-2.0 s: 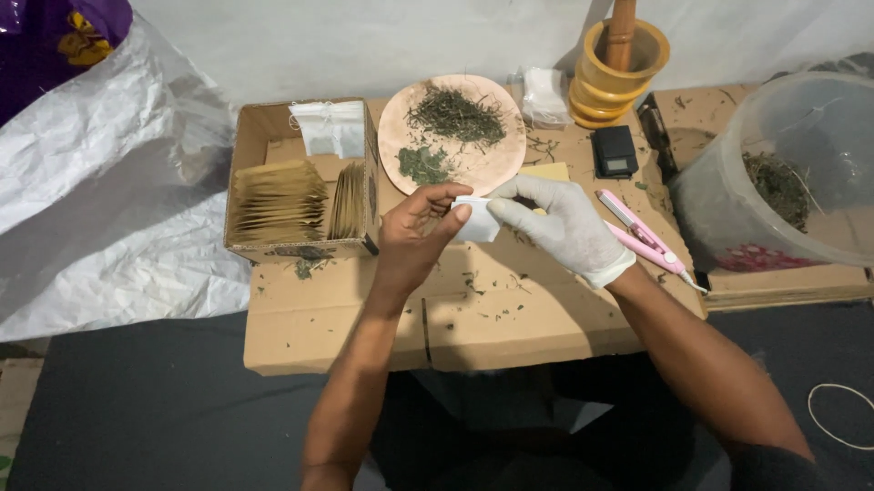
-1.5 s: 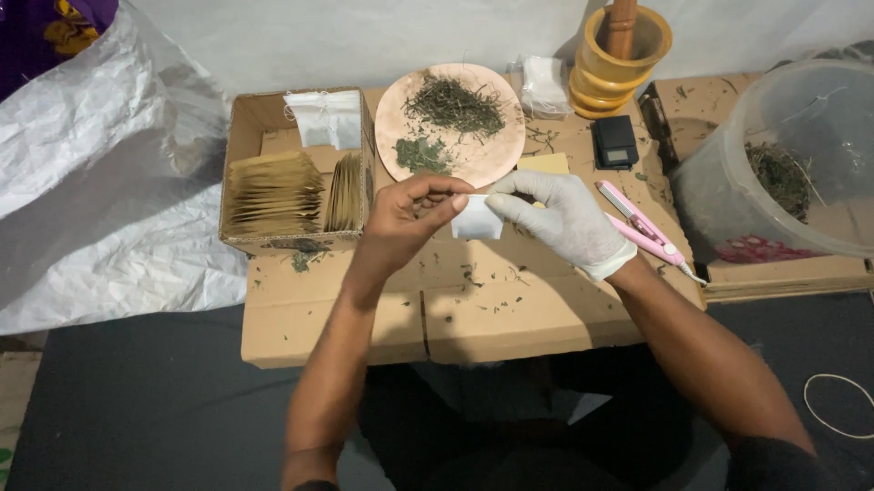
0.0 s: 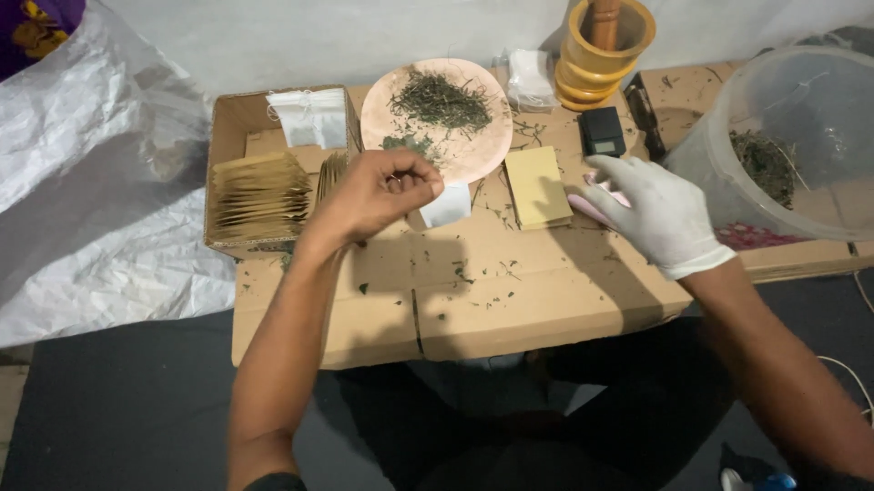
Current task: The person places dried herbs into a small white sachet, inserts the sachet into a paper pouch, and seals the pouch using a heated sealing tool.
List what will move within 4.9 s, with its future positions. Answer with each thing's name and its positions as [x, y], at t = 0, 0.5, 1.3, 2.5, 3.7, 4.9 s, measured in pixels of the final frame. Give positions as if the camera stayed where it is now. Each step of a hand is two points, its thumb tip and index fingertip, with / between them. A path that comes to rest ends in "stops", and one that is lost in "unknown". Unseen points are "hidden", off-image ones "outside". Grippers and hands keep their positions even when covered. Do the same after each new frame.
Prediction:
small white sachet: [447, 203] [446, 199] [518, 219] [517, 227] [503, 241] [505, 248]
pink heat sealing iron: [608, 205] [635, 217] [693, 240] [620, 237] [599, 233] [581, 223]
left hand: [435, 188]/[440, 184] [437, 191]/[435, 184] [502, 211]/[509, 206] [515, 220]/[516, 222] [511, 202]/[515, 197] [491, 240]/[498, 237]
right hand: [585, 192]/[593, 163] [620, 242]/[645, 220] [612, 270]/[613, 206] [547, 250]/[562, 225] [546, 248]/[544, 222] [539, 244]/[530, 211]

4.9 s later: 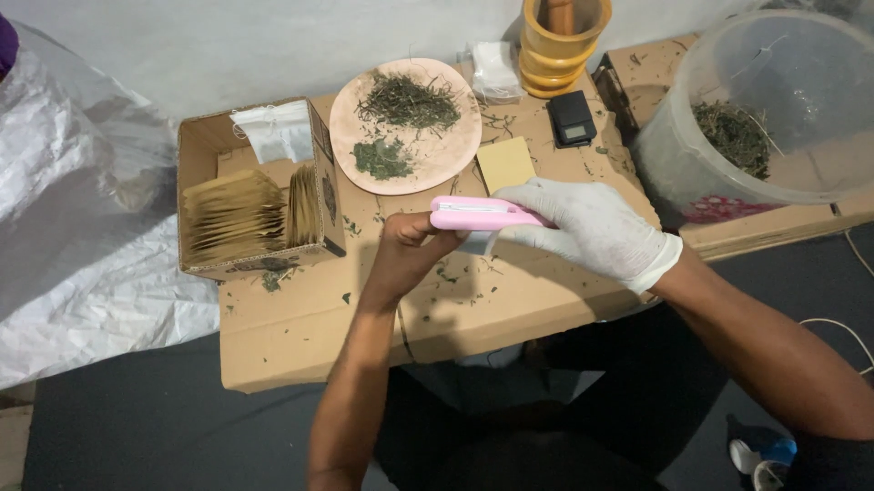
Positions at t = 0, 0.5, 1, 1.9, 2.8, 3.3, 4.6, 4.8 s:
small white sachet: [477, 241] [474, 239] hidden hidden [465, 220] [467, 211] [466, 200] [463, 201]
pink heat sealing iron: [494, 214] [492, 211] [494, 216] [490, 217] [492, 200] [493, 193] [494, 180] [493, 182]
left hand: [462, 235]/[470, 231] [464, 232]/[470, 231] [480, 241]/[477, 205] [474, 235]/[474, 200] [470, 219]/[473, 201] [473, 211]/[469, 199] [483, 214]/[475, 200] [488, 215]/[475, 200]
right hand: [508, 234]/[498, 202] [507, 232]/[496, 202] [507, 235]/[496, 205] [499, 234]/[498, 211] [498, 220]/[489, 201] [498, 211]/[495, 208] [504, 193]/[513, 212] [501, 199]/[502, 203]

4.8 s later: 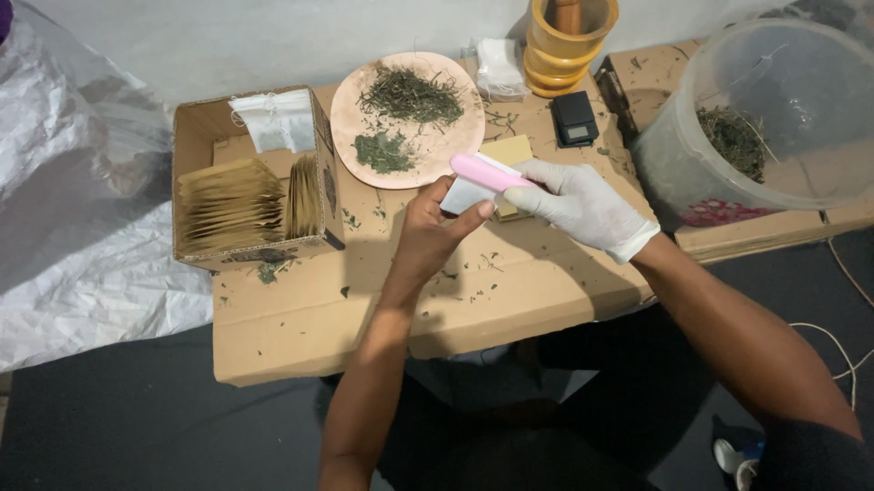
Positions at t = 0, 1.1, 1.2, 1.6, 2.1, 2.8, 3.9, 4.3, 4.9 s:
small white sachet: [470, 195] [477, 198] [477, 199] [477, 197] [479, 196] [478, 198] [481, 201] [483, 205] [485, 210]
pink heat sealing iron: [501, 177] [507, 179] [506, 179] [506, 180] [509, 180] [510, 185] [508, 188] stops
right hand: [509, 194]/[510, 199] [506, 198]/[508, 174] [506, 199]/[509, 174] [505, 199]/[508, 171] [507, 198]/[509, 170] [513, 202]/[505, 184] [513, 203]/[519, 213] [513, 204]/[517, 212] [514, 209]/[512, 207]

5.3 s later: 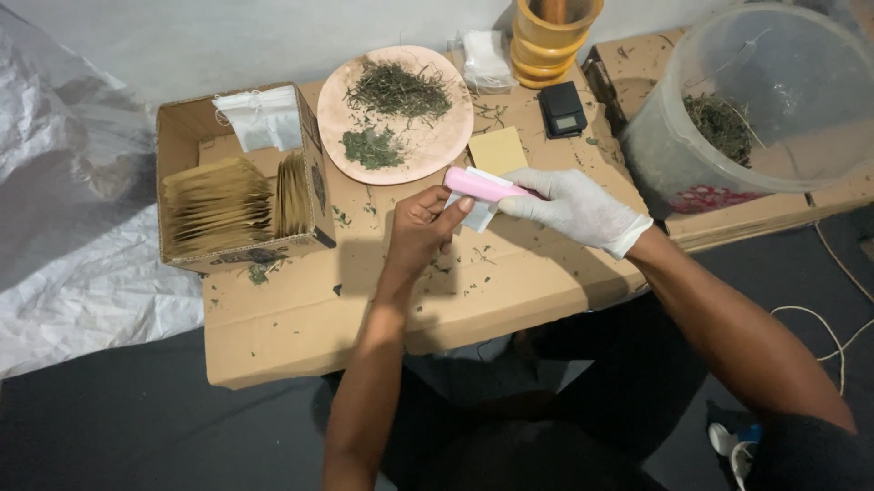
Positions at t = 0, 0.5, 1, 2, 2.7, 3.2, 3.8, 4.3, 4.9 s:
small white sachet: [472, 210] [435, 185] [405, 186] [394, 169] [391, 169] [412, 172] [461, 192] [465, 200] [465, 201]
pink heat sealing iron: [497, 190] [570, 152] [584, 156] [597, 161] stops
tan paper pouch: [498, 153] [498, 153] [498, 153] [498, 153] [498, 153] [510, 117] [479, 188] [470, 199] [470, 213]
left hand: [468, 204]/[467, 201] [427, 190]/[427, 183] [400, 189]/[400, 186] [389, 174]/[387, 164] [388, 177]/[393, 169] [401, 175]/[407, 161] [455, 197]/[466, 182] [455, 204]/[467, 201] [453, 209]/[461, 211]
right hand: [502, 206]/[498, 196] [575, 182]/[577, 145] [575, 190]/[591, 163] [530, 200]/[525, 156] [518, 204]/[508, 188] [536, 116]/[532, 102] [493, 180]/[474, 135] [504, 156]/[471, 124] [477, 189]/[453, 136]

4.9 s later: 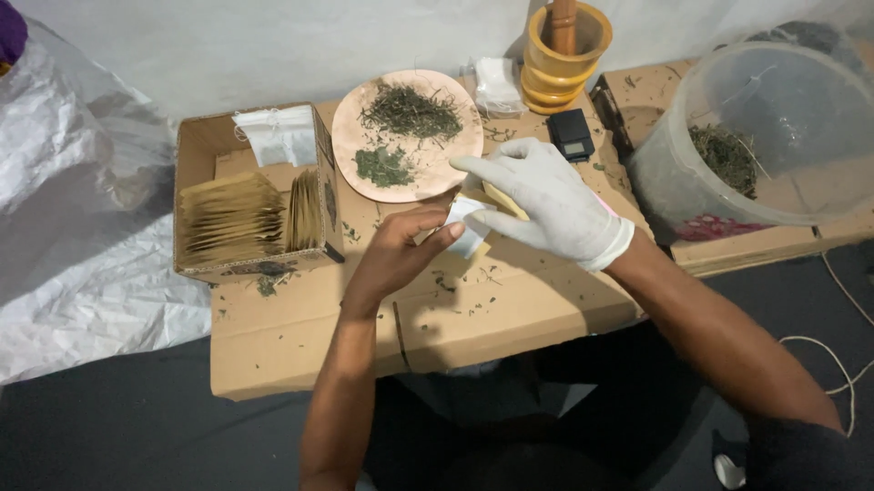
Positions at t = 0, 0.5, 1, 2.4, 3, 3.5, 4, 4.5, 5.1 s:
small white sachet: [468, 226] [472, 223] [530, 187] [494, 240] [506, 238] [502, 242] [499, 245] hidden hidden
tan paper pouch: [472, 245] [453, 230] [440, 199] [454, 215] [469, 223] [478, 239] [473, 217] [473, 226] [477, 223]
left hand: [456, 234]/[464, 235] [456, 233]/[462, 224] [430, 204]/[418, 171] [453, 215]/[448, 172] [463, 200]/[459, 214] [476, 208]/[466, 223] [489, 249]/[481, 171] [493, 262]/[483, 191] [502, 253]/[487, 174]
right hand: [480, 215]/[458, 164] [486, 209]/[474, 202] [534, 172]/[533, 168] [492, 219]/[492, 222] [472, 227]/[491, 229] [485, 231]/[491, 217] [499, 225]/[485, 214] [491, 243]/[483, 235] [486, 232]/[485, 231]

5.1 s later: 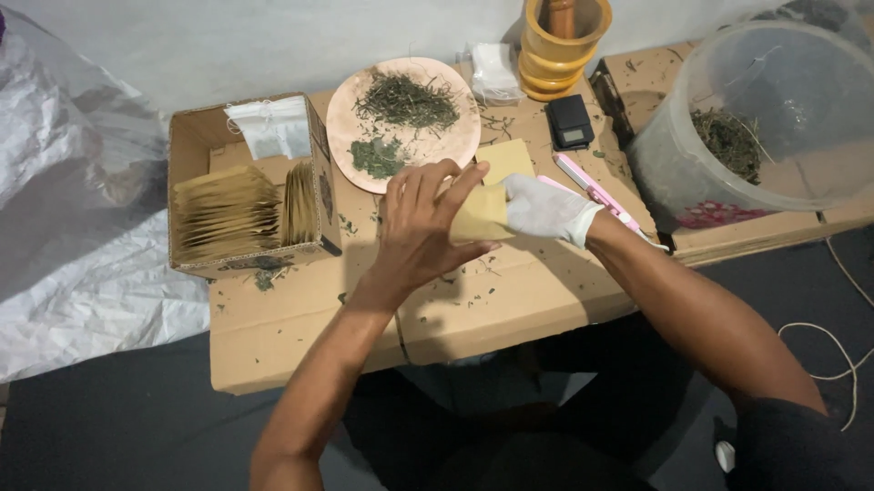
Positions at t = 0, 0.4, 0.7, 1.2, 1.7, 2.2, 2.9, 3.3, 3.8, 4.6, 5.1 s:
small white sachet: hidden hidden hidden [519, 179] [502, 187] [495, 181] [475, 178] [474, 181] [466, 187] [461, 194] [472, 178]
tan paper pouch: [478, 213] [485, 214] [483, 222] [466, 213] [467, 215] [467, 213] [454, 198] [455, 197] [450, 200] [443, 195] [447, 193]
left hand: [503, 242]/[487, 161] [505, 246]/[488, 171] [508, 262]/[492, 180] [502, 240]/[453, 176] [507, 245]/[456, 179] [508, 246]/[453, 175] [499, 211]/[438, 166] [492, 205]/[445, 164] [496, 203]/[446, 169] [481, 201]/[437, 167] [492, 204]/[434, 160]
right hand: [487, 221]/[487, 220] [491, 213]/[493, 222] [494, 240]/[498, 232] [516, 176]/[512, 158] [510, 183]/[502, 162] [498, 179]/[493, 161] [479, 196]/[482, 172] [472, 194]/[477, 186] [474, 193]/[469, 191] [457, 216]/[456, 208] [468, 191]/[466, 197]

